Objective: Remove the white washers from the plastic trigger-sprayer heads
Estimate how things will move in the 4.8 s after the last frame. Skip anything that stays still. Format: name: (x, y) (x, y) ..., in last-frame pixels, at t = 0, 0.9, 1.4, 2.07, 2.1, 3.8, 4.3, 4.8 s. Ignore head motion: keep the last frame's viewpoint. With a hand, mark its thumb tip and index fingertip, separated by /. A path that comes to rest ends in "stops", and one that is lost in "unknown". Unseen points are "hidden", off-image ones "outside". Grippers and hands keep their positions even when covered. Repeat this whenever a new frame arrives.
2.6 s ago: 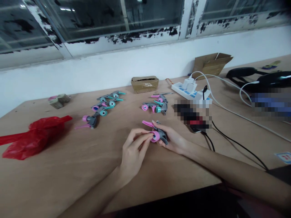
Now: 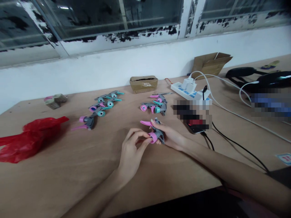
pink and gray trigger-sprayer head: (156, 133) (162, 128) (164, 124) (162, 123) (162, 123) (154, 133) stops
left hand: (149, 139)/(150, 139) (146, 138)/(146, 139) (151, 140)/(152, 137) (149, 137)/(148, 134) (149, 137)/(148, 133) (150, 139)/(151, 139) stops
right hand: (151, 121)/(152, 128) (159, 115)/(157, 121) (159, 114)/(156, 118) (159, 114)/(155, 116) (159, 114)/(155, 116) (148, 125)/(141, 125) (149, 126)/(147, 127) (150, 124)/(150, 128)

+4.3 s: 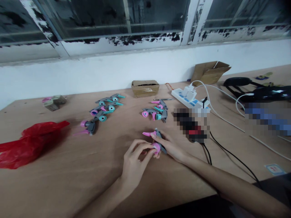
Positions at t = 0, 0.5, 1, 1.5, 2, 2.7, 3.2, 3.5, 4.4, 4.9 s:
left hand: (153, 150)/(155, 150) (153, 149)/(154, 149) (153, 149)/(155, 148) (151, 147)/(153, 148) (150, 149)/(152, 150) (150, 147)/(153, 146) (154, 151)/(157, 148) (156, 153)/(160, 149) (155, 159)/(160, 150) (158, 158)/(160, 149)
right hand: (153, 135)/(149, 135) (154, 134)/(152, 137) (153, 134)/(153, 137) (154, 133)/(153, 137) (154, 135)/(157, 137) (154, 133)/(153, 137) (155, 131)/(152, 139) (154, 133)/(148, 135) (153, 135)/(148, 138) (154, 134)/(148, 131)

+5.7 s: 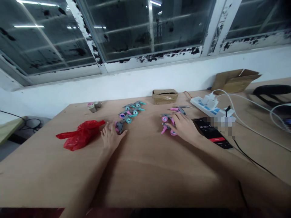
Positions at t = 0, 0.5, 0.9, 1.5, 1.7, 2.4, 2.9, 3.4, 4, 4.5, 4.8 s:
pink and gray trigger-sprayer head: (171, 128) (167, 115) stops
white washer: (174, 133) (171, 125) (169, 119) stops
pink and gray trigger-sprayer head: (119, 127) (139, 139) (168, 151) (181, 145) (182, 144) (185, 137) (183, 140) (185, 140) (185, 142) stops
white washer: hidden hidden hidden hidden hidden (179, 135) (178, 139) (179, 140) (178, 141) stops
left hand: (125, 130)/(113, 121) (137, 133)/(137, 130) (164, 140)/(163, 141) (168, 135)/(168, 131) (170, 131)/(171, 125) (173, 142)/(176, 139) (176, 144)/(178, 137) (174, 144)/(179, 138) (177, 147)/(180, 140) (176, 147)/(180, 141) (173, 148)/(180, 144)
right hand: (167, 124)/(169, 119) (166, 140)/(166, 141) (165, 154)/(165, 140) (177, 147)/(174, 135) (180, 148)/(174, 134) (183, 139)/(180, 137) (182, 140)/(174, 133) (182, 141)/(173, 135) (182, 141)/(173, 140) (182, 142)/(171, 139) (183, 144)/(172, 138)

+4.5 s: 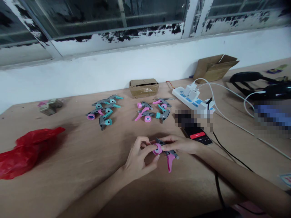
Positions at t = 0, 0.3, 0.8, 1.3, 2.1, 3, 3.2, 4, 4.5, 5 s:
left hand: (154, 157)/(158, 150) (152, 157)/(159, 152) (149, 154)/(157, 151) (150, 156)/(159, 153) (149, 152)/(157, 149) (152, 154)/(158, 152) (153, 151)/(156, 148) (154, 150)/(157, 143) (151, 150)/(158, 142) (154, 150)/(157, 143)
right hand: (161, 150)/(150, 144) (162, 152)/(151, 144) (163, 153)/(152, 142) (163, 152)/(151, 143) (162, 147)/(154, 148) (161, 148)/(158, 152) (162, 144)/(155, 146) (159, 145)/(155, 145) stops

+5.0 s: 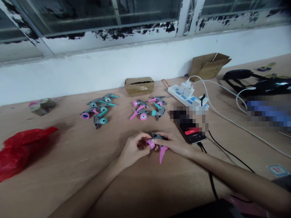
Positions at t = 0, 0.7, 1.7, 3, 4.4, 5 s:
left hand: (149, 147)/(152, 141) (146, 147)/(152, 140) (147, 148)/(150, 144) (149, 150)/(154, 142) (150, 144)/(151, 142) (146, 140)/(150, 137)
right hand: (153, 142)/(151, 143) (153, 142)/(151, 142) (157, 137)/(155, 144) (154, 141)/(153, 145) (157, 134)/(159, 143) (157, 136)/(153, 131)

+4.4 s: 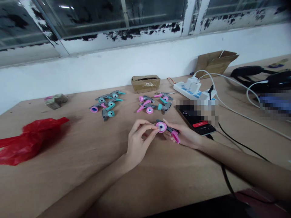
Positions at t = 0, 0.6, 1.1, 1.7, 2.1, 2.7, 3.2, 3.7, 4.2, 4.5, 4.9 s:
pink and gray trigger-sprayer head: (166, 130) (164, 128) (164, 128) (164, 129) (164, 129) (164, 130) (165, 129) (165, 129) (168, 124) (171, 127) (175, 131)
white washer: (161, 127) hidden hidden hidden hidden hidden hidden hidden (148, 121) (149, 125) (154, 129)
left hand: (157, 131)/(158, 130) (153, 128)/(157, 125) (154, 127)/(156, 123) (156, 127)/(157, 126) (155, 126)/(156, 125) (155, 126)/(156, 129) (155, 128)/(156, 128) (155, 127)/(154, 129) (149, 123)/(147, 122) (150, 125)/(150, 123) (153, 128)/(151, 130)
right hand: (164, 122)/(166, 131) (164, 123)/(160, 120) (164, 124)/(159, 121) (162, 124)/(156, 120) (162, 124)/(156, 122) (162, 126)/(155, 121) (163, 124)/(157, 123) (164, 124)/(157, 122) (166, 116)/(168, 124) (166, 118)/(164, 125) (166, 120)/(163, 126)

